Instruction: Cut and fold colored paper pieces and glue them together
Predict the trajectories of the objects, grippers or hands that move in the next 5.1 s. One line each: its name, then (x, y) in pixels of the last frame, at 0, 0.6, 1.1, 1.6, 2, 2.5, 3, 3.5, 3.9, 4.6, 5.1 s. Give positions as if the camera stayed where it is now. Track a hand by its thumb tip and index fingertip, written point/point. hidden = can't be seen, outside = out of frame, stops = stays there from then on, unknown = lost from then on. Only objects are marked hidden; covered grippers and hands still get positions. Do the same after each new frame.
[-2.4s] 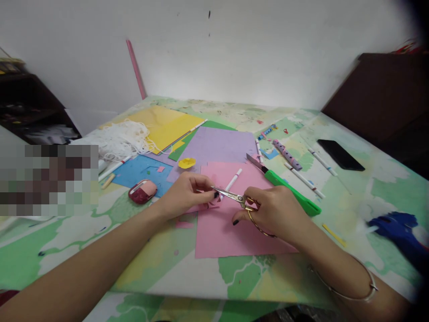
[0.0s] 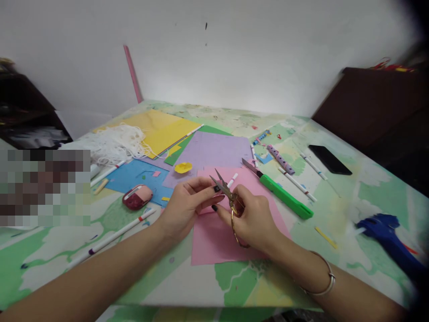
gold-handled scissors: (232, 199) (232, 199) (233, 199) (233, 200) (233, 201) (233, 203) (233, 204) (234, 205) (235, 205) (236, 204) (243, 192)
small pink paper cutout: (221, 188) (222, 188) (221, 189) (220, 190) (218, 191) (216, 193) (215, 195) (215, 196) (215, 196) (216, 196) (218, 191)
left hand: (220, 188)/(218, 186) (221, 189)/(220, 186) (221, 189)/(221, 187) (221, 190)/(219, 188) (220, 193)/(219, 188) (218, 195)/(218, 190) (217, 198)/(219, 193) (215, 199)/(219, 194) (216, 198)/(218, 196) (218, 199)/(219, 197) (219, 190)/(218, 188)
right hand: (219, 208)/(235, 208) (218, 206)/(236, 209) (219, 205)/(236, 208) (220, 206)/(235, 207) (221, 208)/(237, 210) (221, 210)/(237, 211) (222, 211)/(238, 212) (222, 214)/(238, 213) (225, 214)/(241, 213) (227, 211)/(244, 211) (229, 195)/(229, 199)

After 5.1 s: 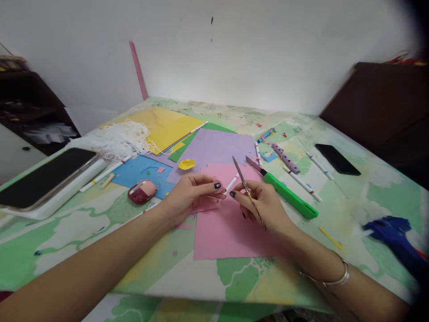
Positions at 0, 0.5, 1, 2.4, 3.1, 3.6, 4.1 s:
gold-handled scissors: (247, 190) (245, 190) (246, 190) (244, 191) (245, 191) (245, 190) (236, 196)
small pink paper cutout: (221, 188) (226, 192) (228, 193) (224, 192) (228, 193) (226, 189) (224, 181)
left hand: (222, 187)/(221, 185) (227, 196)/(219, 196) (229, 196)/(226, 195) (228, 196)/(230, 192) (230, 195)/(230, 193) (226, 189)/(225, 189) (224, 183)/(223, 183)
right hand: (232, 192)/(232, 196) (226, 194)/(230, 196) (232, 194)/(233, 199) (229, 196)/(226, 193) (230, 195)/(231, 196) (229, 195)/(237, 200) (220, 205)/(239, 208)

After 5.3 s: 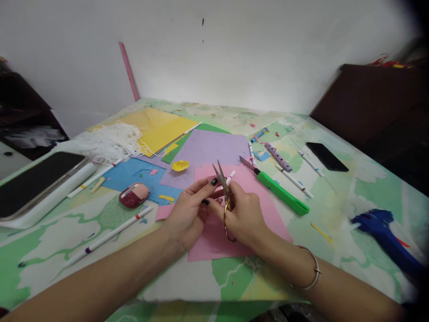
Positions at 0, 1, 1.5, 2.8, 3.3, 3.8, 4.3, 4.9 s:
gold-handled scissors: (227, 193) (230, 193) (231, 194) (233, 199) (233, 201) stops
small pink paper cutout: (219, 180) (220, 180) (219, 181) (215, 185) (213, 188) stops
left hand: (218, 183)/(217, 178) (220, 182)/(219, 178) (218, 182)/(219, 181) (215, 186)/(220, 184) (213, 189)/(217, 187) (212, 189)/(216, 187) stops
right hand: (211, 200)/(227, 203) (212, 199)/(230, 205) (214, 201)/(231, 206) (218, 207)/(238, 209) (218, 209)/(238, 211) (218, 211)/(239, 211) (219, 211)/(240, 212) (221, 213)/(239, 214)

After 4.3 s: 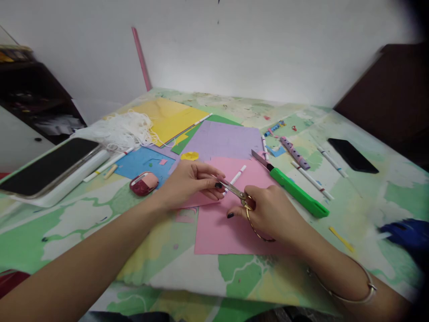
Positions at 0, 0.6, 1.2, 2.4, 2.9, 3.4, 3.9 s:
small pink paper cutout: (223, 183) (222, 184) (221, 184) (222, 174) stops

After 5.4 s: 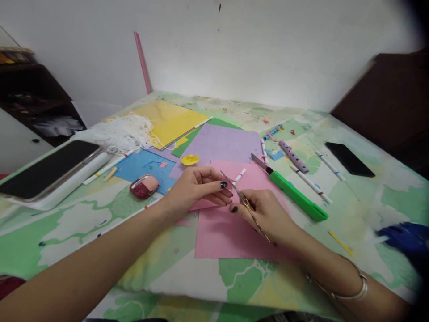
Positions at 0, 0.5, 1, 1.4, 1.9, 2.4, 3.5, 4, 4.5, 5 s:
right hand: (227, 205)/(251, 215) (227, 206)/(250, 215) (226, 207)/(249, 215) (226, 207)/(242, 216) (226, 208)/(248, 216) (226, 208)/(249, 216) stops

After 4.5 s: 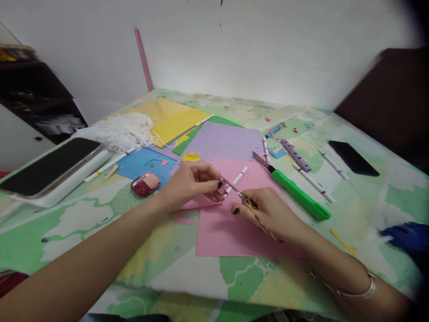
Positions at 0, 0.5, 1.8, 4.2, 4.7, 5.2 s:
gold-handled scissors: (247, 200) (246, 201) (248, 200) (270, 190) stops
small pink paper cutout: (223, 182) (222, 181) (221, 181) (211, 173) (211, 174) (219, 180)
left hand: (225, 186)/(224, 184) (224, 185)/(224, 184) (222, 184)/(222, 183) (213, 178)/(222, 165) (214, 179)/(222, 166) (223, 182)/(225, 169)

